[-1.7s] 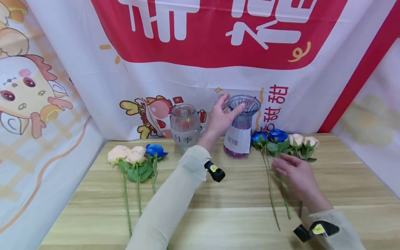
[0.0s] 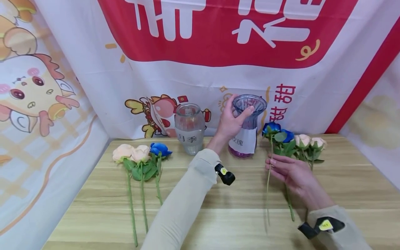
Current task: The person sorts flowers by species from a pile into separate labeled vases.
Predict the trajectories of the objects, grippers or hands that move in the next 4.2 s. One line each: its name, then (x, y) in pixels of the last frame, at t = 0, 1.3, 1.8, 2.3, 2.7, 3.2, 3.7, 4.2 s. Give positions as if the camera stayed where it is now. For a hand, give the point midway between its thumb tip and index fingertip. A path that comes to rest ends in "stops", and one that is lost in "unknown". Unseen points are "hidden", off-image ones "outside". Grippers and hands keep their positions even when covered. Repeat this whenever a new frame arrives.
dark blue rose: (272, 154) (326, 124) (328, 119) (331, 112) (331, 103) (329, 91) (298, 83) (281, 83)
right hand: (267, 157) (309, 121) (304, 112) (306, 107) (302, 101) (296, 95) (269, 95) (262, 97)

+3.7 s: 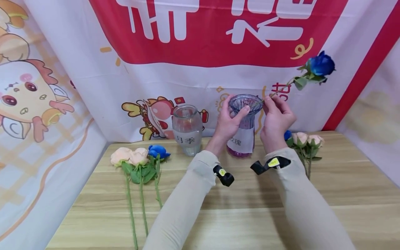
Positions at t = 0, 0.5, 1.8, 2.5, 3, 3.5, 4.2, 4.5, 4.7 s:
dark blue rose: (292, 82) (276, 82) (266, 96) stops
blue rose: (288, 137) (288, 137) (288, 137) (288, 137) (288, 137) (288, 137) (288, 137) (280, 164) (280, 164)
right hand: (265, 94) (258, 96) (280, 115) (300, 134) (290, 150) (281, 160) (278, 166) (276, 170) (276, 171)

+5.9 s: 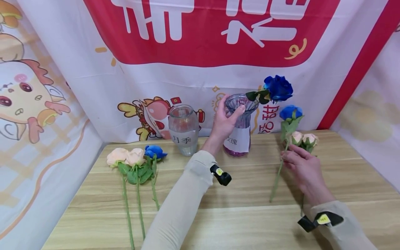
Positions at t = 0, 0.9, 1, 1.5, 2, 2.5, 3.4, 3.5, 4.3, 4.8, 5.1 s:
blue rose: (286, 147) (307, 141) (307, 140) (317, 126) (321, 107) (315, 94) (299, 81) (291, 83) (272, 88) (269, 95) (269, 95)
right hand: (282, 148) (301, 140) (303, 139) (314, 125) (308, 105) (291, 94) (271, 91) (265, 92) (253, 97) (253, 111) (253, 120)

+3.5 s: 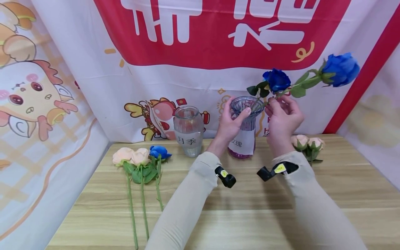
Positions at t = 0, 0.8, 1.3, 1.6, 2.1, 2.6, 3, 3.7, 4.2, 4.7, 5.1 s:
blue rose: (298, 86) (279, 91) (275, 98) stops
left hand: (238, 102) (238, 102) (238, 102) (238, 102) (235, 103) (205, 125) (173, 140) (150, 163) (152, 172) (157, 179) (158, 183)
right hand: (271, 95) (259, 100) (259, 114) (259, 123) (254, 128) stops

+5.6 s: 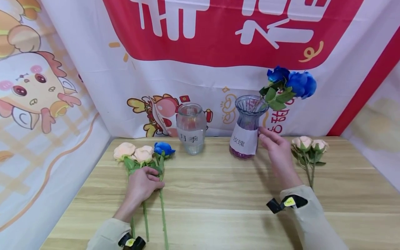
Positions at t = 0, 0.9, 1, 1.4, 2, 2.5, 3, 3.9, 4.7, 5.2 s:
blue rose: (161, 182) (166, 171) (165, 167) (169, 155) (172, 132) (175, 121) (177, 110) (185, 95) (196, 84) (207, 76)
left hand: (158, 179) (163, 164) (163, 162) (165, 149) (166, 129) (170, 118) (171, 107) (185, 92) (193, 82) (206, 76)

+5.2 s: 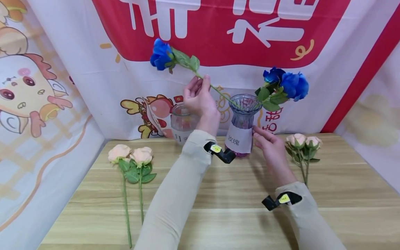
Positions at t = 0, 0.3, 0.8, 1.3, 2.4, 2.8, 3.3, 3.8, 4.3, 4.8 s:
blue rose: (199, 76) (211, 75) (231, 77) (261, 79) stops
left hand: (199, 76) (213, 79) (230, 87) (232, 93) (176, 109) stops
right hand: (251, 129) (252, 129) (252, 130) (252, 130) (251, 130) (251, 130) (254, 130) (275, 137) (300, 146) (314, 152)

